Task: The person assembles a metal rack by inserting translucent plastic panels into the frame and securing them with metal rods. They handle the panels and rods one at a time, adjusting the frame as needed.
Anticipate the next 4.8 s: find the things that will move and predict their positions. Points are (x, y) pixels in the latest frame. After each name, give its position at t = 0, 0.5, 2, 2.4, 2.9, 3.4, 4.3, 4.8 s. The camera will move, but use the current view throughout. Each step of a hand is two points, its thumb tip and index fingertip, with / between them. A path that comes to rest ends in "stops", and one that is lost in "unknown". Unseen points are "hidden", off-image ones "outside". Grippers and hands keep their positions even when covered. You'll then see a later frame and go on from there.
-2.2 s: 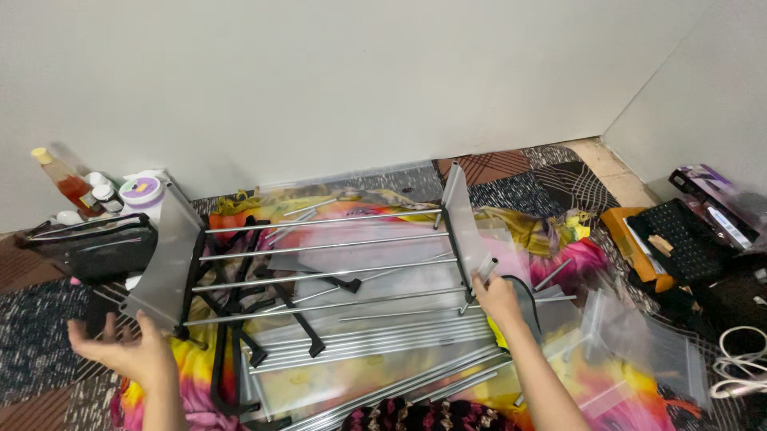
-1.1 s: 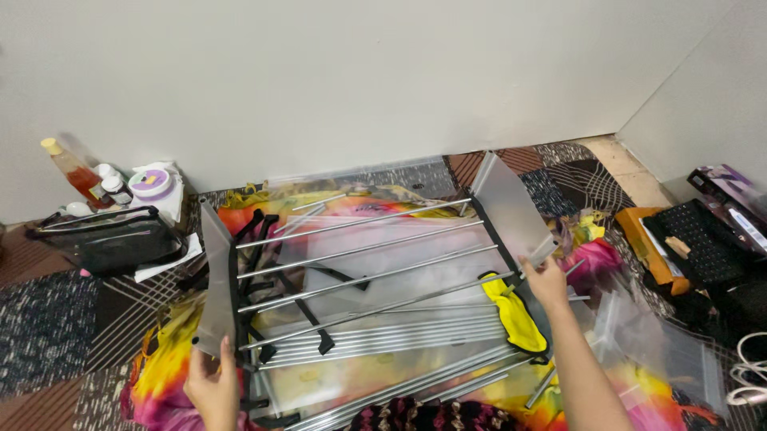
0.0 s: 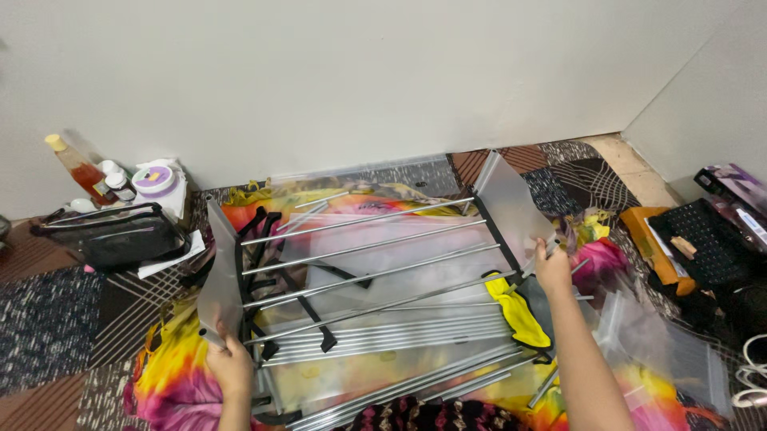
long metal rod: (472, 303) (472, 303) (472, 303) (472, 303) (472, 303) (472, 303) (425, 323) (356, 316)
left hand: (224, 326)/(227, 320) (223, 327)/(221, 316) (211, 328)/(187, 311) (209, 329)/(153, 317) (255, 355)/(242, 325) (343, 372)/(337, 340) (327, 335)/(321, 317) (327, 338)/(319, 316)
right hand: (538, 241)/(534, 238) (538, 242)/(536, 241) (536, 241)/(534, 239) (539, 239)/(559, 219) (513, 278)/(513, 258) (418, 332)/(412, 308) (420, 333)/(404, 318) (329, 330)/(303, 318)

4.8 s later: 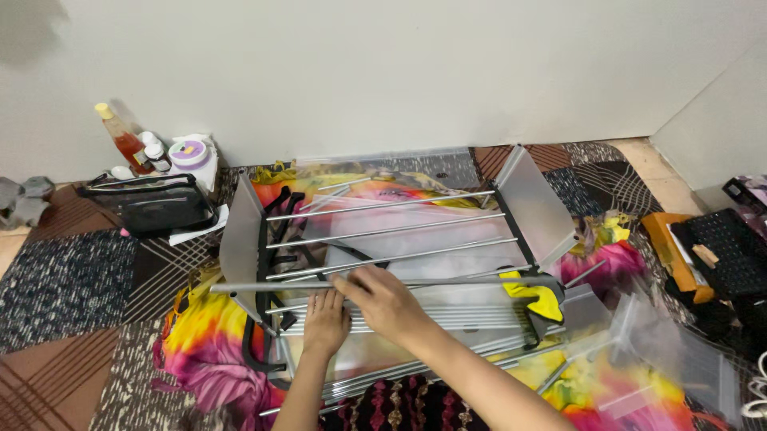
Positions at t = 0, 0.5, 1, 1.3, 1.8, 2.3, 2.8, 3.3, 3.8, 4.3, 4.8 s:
long metal rod: (386, 283) (436, 303) (448, 295) (461, 299) (505, 297) (506, 307) stops
black plastic bracket bar: (318, 271) (318, 271) (318, 271) (318, 271) (318, 271) (318, 271) (328, 279) (421, 313) (411, 293) (390, 249) (381, 233)
left hand: (348, 312)/(341, 291) (350, 316)/(348, 289) (355, 319)/(350, 287) (355, 320)/(350, 289) (359, 323)/(354, 288) (336, 349)/(332, 315) (339, 366)/(339, 332) (267, 320)/(228, 315) (256, 304)/(249, 301) (252, 307)/(243, 296) (245, 337)/(240, 320)
right hand: (358, 296)/(335, 281) (406, 313)/(391, 297) (431, 305)/(418, 290) (431, 301)/(418, 285) (486, 315)/(474, 292) (420, 312)/(419, 296) (355, 310)/(362, 298) (465, 333)/(467, 329) (456, 320)/(453, 320) (417, 286)/(422, 279) (409, 277)/(415, 271)

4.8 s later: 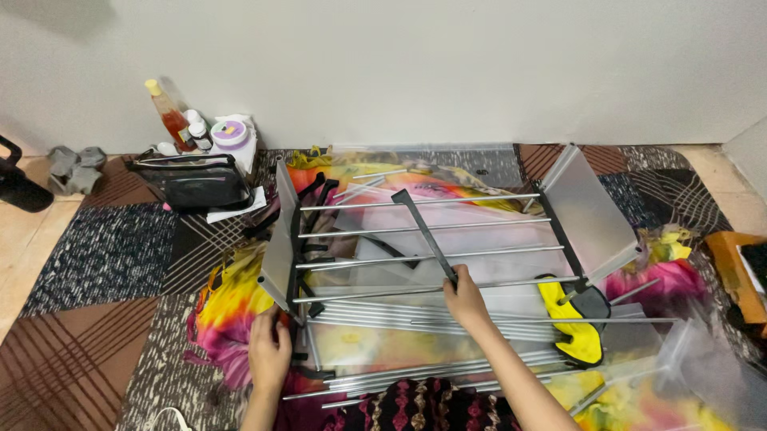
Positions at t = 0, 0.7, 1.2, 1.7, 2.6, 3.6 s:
left hand: (280, 324)/(276, 307) (292, 313)/(286, 316) (300, 307)/(287, 306) (288, 296)/(287, 306) (288, 302)/(288, 315) (297, 308)/(293, 315)
right hand: (446, 280)/(453, 274) (449, 265)/(455, 258) (448, 267)/(455, 265) stops

